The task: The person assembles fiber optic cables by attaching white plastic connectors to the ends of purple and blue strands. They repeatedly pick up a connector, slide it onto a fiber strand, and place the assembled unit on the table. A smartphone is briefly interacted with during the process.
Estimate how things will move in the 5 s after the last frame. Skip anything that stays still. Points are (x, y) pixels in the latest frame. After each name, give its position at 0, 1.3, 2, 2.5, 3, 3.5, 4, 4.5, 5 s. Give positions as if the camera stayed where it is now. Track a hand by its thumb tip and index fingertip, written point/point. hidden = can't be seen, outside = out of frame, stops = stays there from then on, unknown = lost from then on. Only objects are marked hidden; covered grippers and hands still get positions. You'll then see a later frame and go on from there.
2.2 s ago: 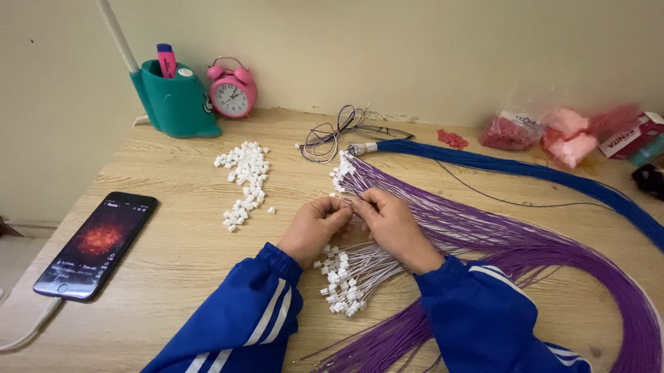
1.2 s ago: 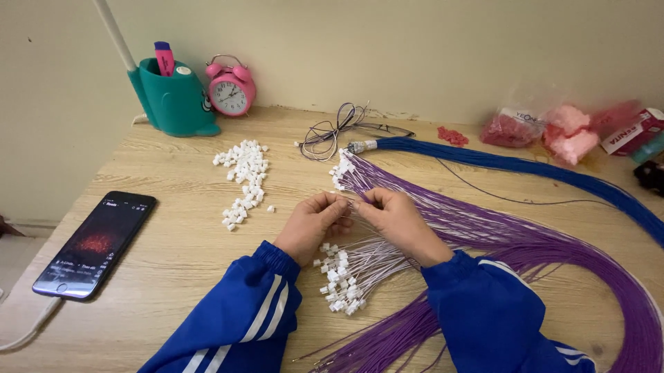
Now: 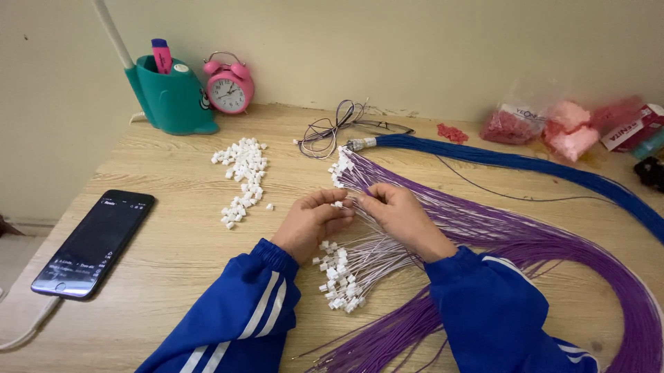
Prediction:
right hand: (364, 202)/(362, 206) (360, 210)/(361, 214) (358, 207)/(363, 211) (358, 208)/(363, 212) (355, 209)/(360, 215) (354, 210)/(356, 211) (367, 185)/(365, 176) (352, 201)/(351, 210) (356, 195)/(352, 206)

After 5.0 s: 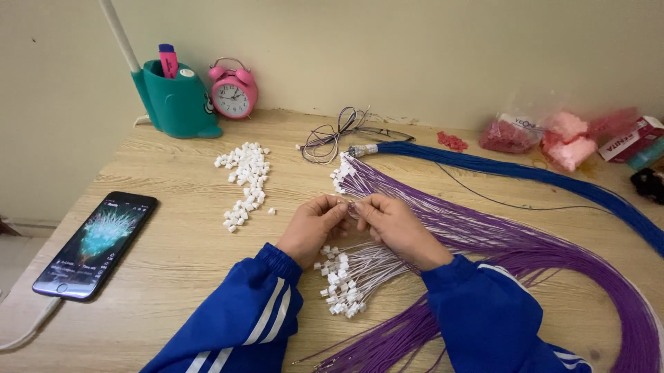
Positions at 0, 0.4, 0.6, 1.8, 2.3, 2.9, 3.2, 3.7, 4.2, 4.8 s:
left hand: (347, 205)/(350, 206) (349, 207)/(349, 207) (350, 207)/(349, 208) (341, 210)/(349, 204) (342, 206)/(347, 200) (342, 203)/(345, 201) (343, 208)/(344, 194) (343, 208)/(345, 196) (343, 208)/(348, 195) (342, 206)/(348, 201)

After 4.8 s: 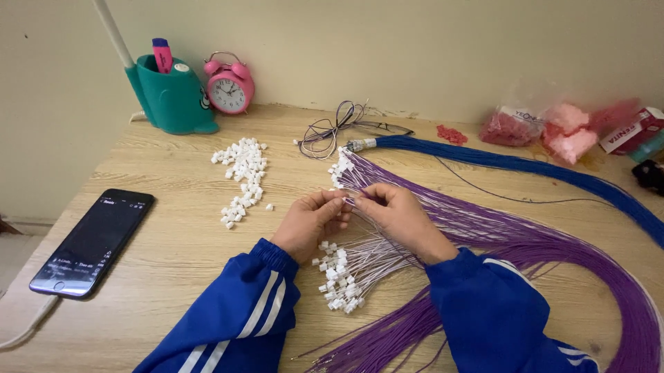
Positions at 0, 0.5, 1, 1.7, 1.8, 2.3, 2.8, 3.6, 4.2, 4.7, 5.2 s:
left hand: (340, 201)/(346, 196) (340, 198)/(346, 199) (340, 197)/(346, 200) (341, 196)/(346, 202) (341, 195)/(346, 201) (339, 195)/(344, 203) (342, 196)/(346, 205) (342, 195)/(344, 204) (338, 194)/(333, 189) (343, 199)/(343, 200) (341, 197)/(343, 196)

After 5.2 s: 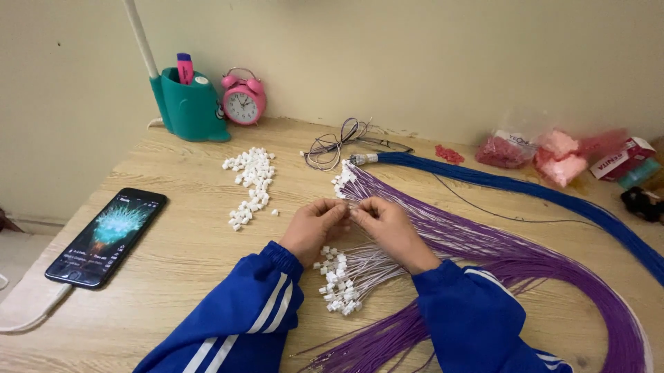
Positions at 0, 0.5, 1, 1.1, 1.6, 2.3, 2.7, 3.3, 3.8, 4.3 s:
right hand: (354, 212)/(353, 211) (361, 215)/(357, 215) (362, 217)/(360, 218) (362, 218)/(359, 219) (362, 213)/(359, 221) (357, 219)/(357, 220) (359, 219)/(357, 223) (358, 217)/(360, 223) (353, 219)/(355, 222) (352, 219)/(354, 222)

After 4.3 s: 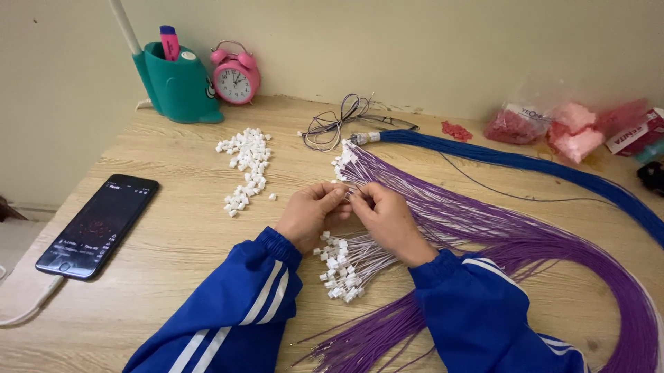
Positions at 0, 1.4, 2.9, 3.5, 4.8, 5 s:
right hand: (353, 202)/(355, 205) (359, 193)/(358, 191) (359, 203)/(357, 207) stops

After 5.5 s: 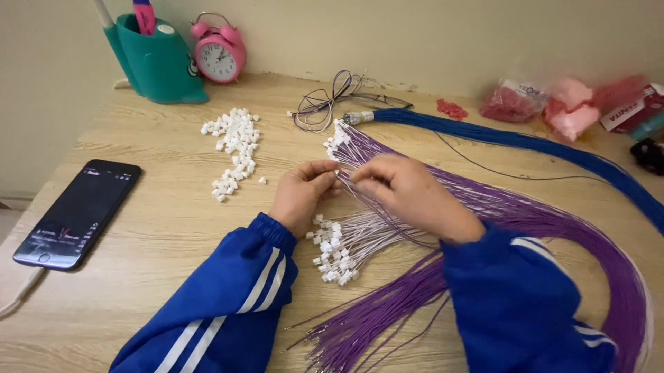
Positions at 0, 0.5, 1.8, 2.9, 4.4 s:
small bunch of purple and white strands with white connectors: (342, 174) (341, 172) (327, 172) stops
left hand: (334, 175)/(336, 164) (336, 172)/(334, 158) (136, 208)/(101, 202) (43, 277)/(55, 250) (6, 276)/(28, 233)
right hand: (359, 184)/(351, 182) (362, 225)/(352, 213) (347, 242)/(345, 221) (352, 240)/(347, 217) (355, 237)/(349, 218)

